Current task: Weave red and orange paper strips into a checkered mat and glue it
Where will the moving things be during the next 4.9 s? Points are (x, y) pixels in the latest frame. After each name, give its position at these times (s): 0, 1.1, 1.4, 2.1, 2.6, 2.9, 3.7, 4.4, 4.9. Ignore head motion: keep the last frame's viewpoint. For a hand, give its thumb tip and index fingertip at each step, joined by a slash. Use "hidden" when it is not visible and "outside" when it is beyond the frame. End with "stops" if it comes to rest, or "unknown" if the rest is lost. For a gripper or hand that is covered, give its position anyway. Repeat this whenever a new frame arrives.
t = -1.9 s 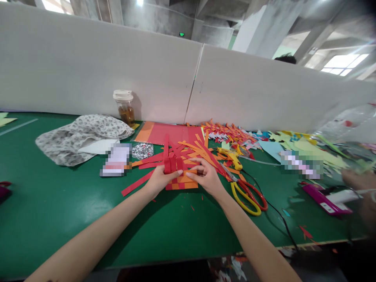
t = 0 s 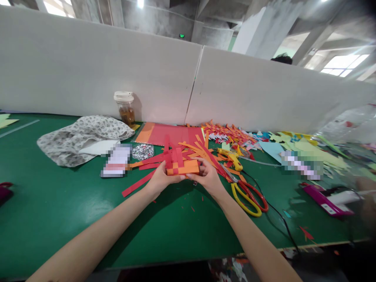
red and orange woven paper mat: (182, 164) (179, 165) (180, 165) (178, 172) (181, 179) (184, 173) (189, 174) stops
left hand: (186, 176)/(178, 162) (184, 178)/(172, 159) (186, 177)/(173, 159) (180, 167)/(176, 162) (184, 172)/(182, 172) (185, 175)/(181, 166) (179, 175)/(182, 170) (179, 174)/(183, 173) (183, 176)/(182, 168)
right hand: (188, 174)/(193, 159) (184, 175)/(190, 161) (185, 175)/(191, 161) (185, 180)/(186, 164) (186, 175)/(186, 171) (188, 173)/(189, 169) (186, 175)/(189, 170) (186, 173)/(188, 175) (187, 172)/(187, 171)

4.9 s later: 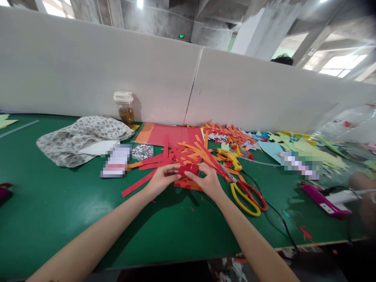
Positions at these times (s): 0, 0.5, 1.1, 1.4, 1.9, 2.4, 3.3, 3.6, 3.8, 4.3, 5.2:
red and orange woven paper mat: (188, 177) (189, 176) (187, 176) (185, 178) (182, 179) (183, 180) (175, 182) stops
yellow hot glue gun: (231, 159) (231, 159) (231, 159) (231, 159) (231, 159) (231, 159) (231, 159) (231, 159) (231, 159) (231, 159) (240, 148)
left hand: (183, 176)/(182, 168) (186, 176)/(188, 171) (188, 178)/(187, 168) (187, 178)/(187, 169) (184, 172)/(184, 171) (185, 175)/(181, 174) (172, 163)/(172, 153) (175, 172)/(175, 175) (172, 188)/(173, 190) (175, 219)/(181, 190) (169, 192)/(179, 188)
right hand: (186, 173)/(187, 171) (188, 171)/(189, 171) (189, 171)/(190, 165) (187, 172)/(189, 167) (188, 172)/(189, 162) (189, 173)/(193, 158) (199, 162)/(200, 166) (195, 171)/(199, 170) (201, 172)/(202, 168) (210, 165)/(211, 167) (237, 149)/(249, 144)

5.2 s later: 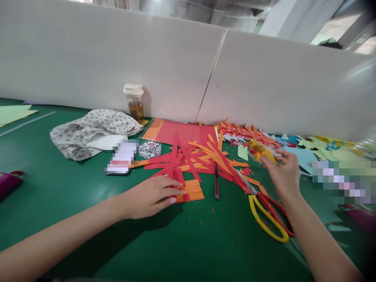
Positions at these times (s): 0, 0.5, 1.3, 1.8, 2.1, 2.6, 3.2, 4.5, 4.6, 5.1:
yellow hot glue gun: (264, 154) (237, 162) (233, 162) stops
left hand: (174, 201)/(186, 196) (169, 211)/(180, 204) (167, 212)/(180, 202) (164, 212)/(178, 203) (164, 211)/(179, 203) (160, 189)/(172, 188) (168, 211)/(183, 198) (167, 222)/(184, 200) stops
right hand: (260, 155)/(276, 150) (235, 161)/(237, 158) (177, 172)/(181, 170) (176, 172)/(178, 172) (175, 169)/(177, 169) (198, 178)/(199, 183) (207, 200)/(199, 198) (203, 210)/(198, 207) (203, 209)/(198, 206) (206, 209)/(201, 204)

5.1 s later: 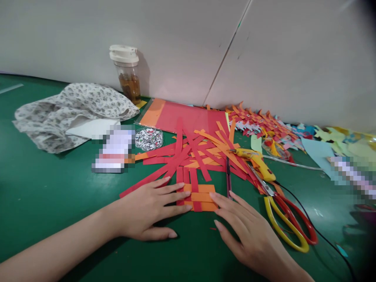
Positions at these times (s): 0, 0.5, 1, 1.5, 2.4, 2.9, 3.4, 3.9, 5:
left hand: (174, 238)/(194, 209) (173, 238)/(193, 209) (173, 239)/(193, 209) (172, 240)/(193, 210) (173, 239)/(195, 204) (175, 233)/(192, 203) (178, 213)/(175, 185) (178, 211)/(177, 187) (187, 193)/(203, 188)
right hand: (221, 220)/(215, 213) (213, 198)/(218, 198) (211, 198)/(216, 199) (213, 199)/(221, 196) (207, 191)/(208, 192) (205, 187)/(206, 186) (195, 226)/(194, 185) (191, 221)/(189, 180) (205, 191)/(208, 190)

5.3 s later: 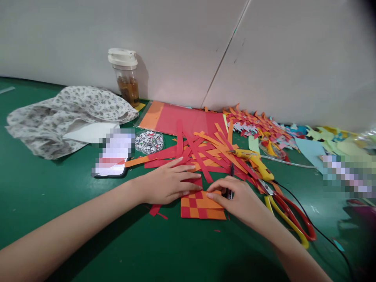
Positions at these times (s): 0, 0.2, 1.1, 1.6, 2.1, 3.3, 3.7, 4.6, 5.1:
red and orange woven paper mat: (201, 201) (201, 205) (202, 205) (200, 208) (200, 210) (200, 212) stops
left hand: (187, 193)/(203, 191) (192, 186)/(204, 188) (204, 195)/(204, 193) (205, 194)/(205, 191) (203, 197)/(204, 194) (206, 196)/(202, 192) (188, 219)/(191, 210) (178, 257)/(192, 223) (177, 256)/(192, 223)
right hand: (209, 192)/(209, 194) (208, 193)/(208, 194) (207, 192)/(207, 197) (208, 192)/(209, 193) (204, 200)/(210, 200) (212, 226)/(205, 224) (210, 226)/(197, 208) (200, 203)/(187, 191) (201, 207)/(191, 186)

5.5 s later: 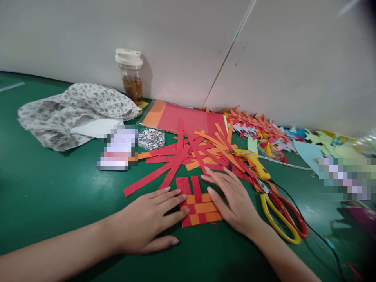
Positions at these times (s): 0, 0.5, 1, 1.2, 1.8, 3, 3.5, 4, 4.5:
red and orange woven paper mat: (198, 206) (197, 206) (197, 206) (197, 205) (198, 205) (197, 187) stops
left hand: (176, 243)/(190, 214) (177, 244)/(190, 214) (176, 244)/(190, 215) (175, 245)/(192, 219) (172, 239)/(187, 216) (175, 236)/(191, 203) stops
right hand: (210, 191)/(201, 171) (208, 195)/(199, 176) (204, 217)/(194, 196) (202, 221)/(192, 196) (205, 221)/(196, 204) (228, 215)/(213, 206) (224, 213)/(214, 211) (221, 212)/(211, 207) (219, 218)/(216, 214)

